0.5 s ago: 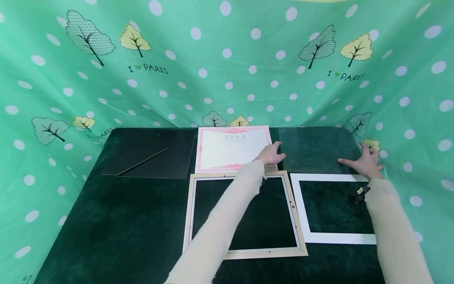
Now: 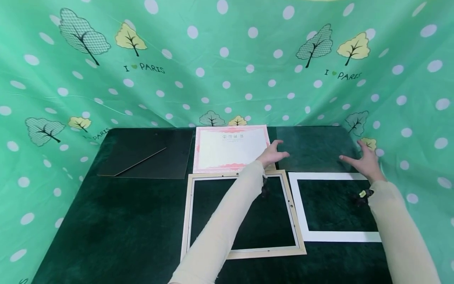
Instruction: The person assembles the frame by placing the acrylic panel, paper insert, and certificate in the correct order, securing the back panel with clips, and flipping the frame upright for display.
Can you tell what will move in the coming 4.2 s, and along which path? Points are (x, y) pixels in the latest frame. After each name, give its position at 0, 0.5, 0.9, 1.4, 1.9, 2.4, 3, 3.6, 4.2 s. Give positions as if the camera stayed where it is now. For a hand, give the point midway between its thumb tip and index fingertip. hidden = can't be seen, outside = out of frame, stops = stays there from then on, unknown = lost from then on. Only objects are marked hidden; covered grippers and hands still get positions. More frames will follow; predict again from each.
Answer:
clear acrylic panel: (321, 148) (321, 147) (322, 145) (325, 142) (323, 141) (307, 148) (290, 158) (274, 165) (257, 174)
left hand: (285, 147) (286, 148) (283, 147) (279, 140) (275, 138) (261, 148) (246, 152) (227, 161) (209, 170)
right hand: (351, 148) (359, 145) (364, 144) (367, 140) (365, 140) (349, 150) (331, 160) (317, 166) (301, 174)

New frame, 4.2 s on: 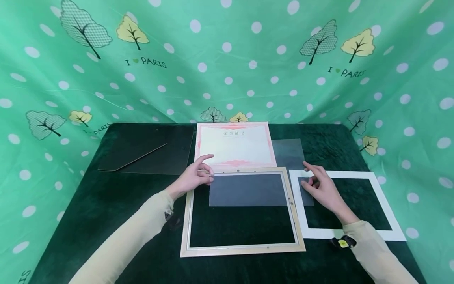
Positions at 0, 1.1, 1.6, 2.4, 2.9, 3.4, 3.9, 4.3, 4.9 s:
clear acrylic panel: (258, 171) (240, 194) (241, 205) stops
left hand: (210, 167) (191, 191) (190, 200) (192, 202) (195, 202) (196, 204) (195, 204) (195, 203) (196, 200)
right hand: (302, 172) (285, 193) (284, 200) (284, 206) stops

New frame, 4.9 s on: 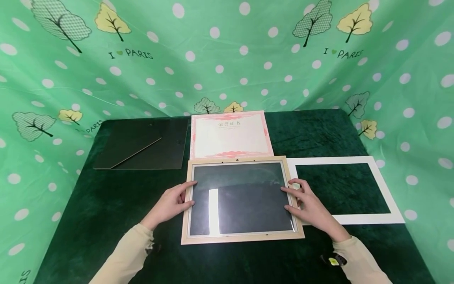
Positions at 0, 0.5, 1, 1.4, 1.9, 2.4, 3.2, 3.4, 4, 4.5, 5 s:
white paper mat insert: (340, 189) (340, 189) (340, 189) (340, 189) (340, 189) (340, 189) (339, 189) (339, 189) (342, 190) (354, 185) (349, 186)
left hand: (192, 195) (193, 191) (219, 191) (239, 195) (247, 182) (262, 185) (283, 185) (295, 188) (315, 191) (312, 182) (301, 177)
right hand: (282, 199) (302, 191) (337, 179) (362, 177) (375, 183) (380, 184) (381, 180) (379, 180) (388, 177) (411, 177) (400, 178)

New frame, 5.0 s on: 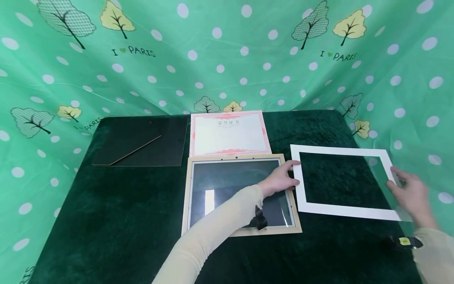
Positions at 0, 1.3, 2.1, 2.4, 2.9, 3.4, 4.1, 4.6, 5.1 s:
white paper mat insert: (345, 181) (299, 177) (276, 186) (271, 188) (258, 191) (248, 192) (239, 193) stops
left hand: (299, 173) (253, 165) (229, 176) (222, 181) (207, 185) (198, 193) (191, 191) stops
right hand: (392, 175) (346, 172) (324, 177) (317, 177) (303, 178) (294, 179) (286, 181) stops

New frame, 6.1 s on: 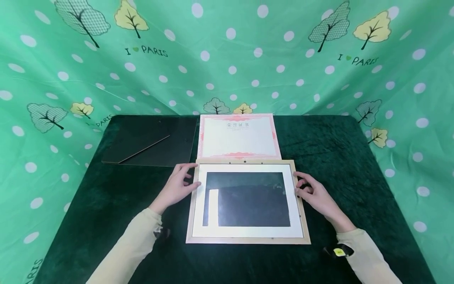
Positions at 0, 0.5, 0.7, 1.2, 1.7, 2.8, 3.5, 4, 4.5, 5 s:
pink-bordered certificate: (238, 136) (238, 136) (239, 136) (241, 136) (243, 136) (248, 130) (251, 144) (252, 148) stops
left hand: (195, 175) (198, 143) (200, 138) (199, 135) (201, 136) (203, 124) (199, 140) (199, 144) (197, 145) (199, 149)
right hand: (294, 181) (300, 178) (300, 178) (281, 141) (277, 133) (285, 131) (299, 141) (300, 146) (302, 145) (305, 148)

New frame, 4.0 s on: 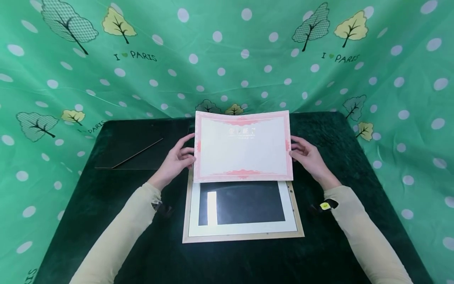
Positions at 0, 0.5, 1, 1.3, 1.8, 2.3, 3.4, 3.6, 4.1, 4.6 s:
pink-bordered certificate: (243, 147) (243, 146) (245, 146) (245, 147) (247, 155) (245, 159) (246, 170) (246, 176) (245, 181) (243, 178)
left hand: (191, 145) (189, 146) (191, 150) (190, 150) (192, 153) (189, 155) (189, 162) (190, 165) (189, 171) (189, 176)
right hand: (288, 143) (291, 141) (293, 144) (295, 145) (298, 148) (299, 149) (300, 161) (300, 164) (297, 166) (294, 171)

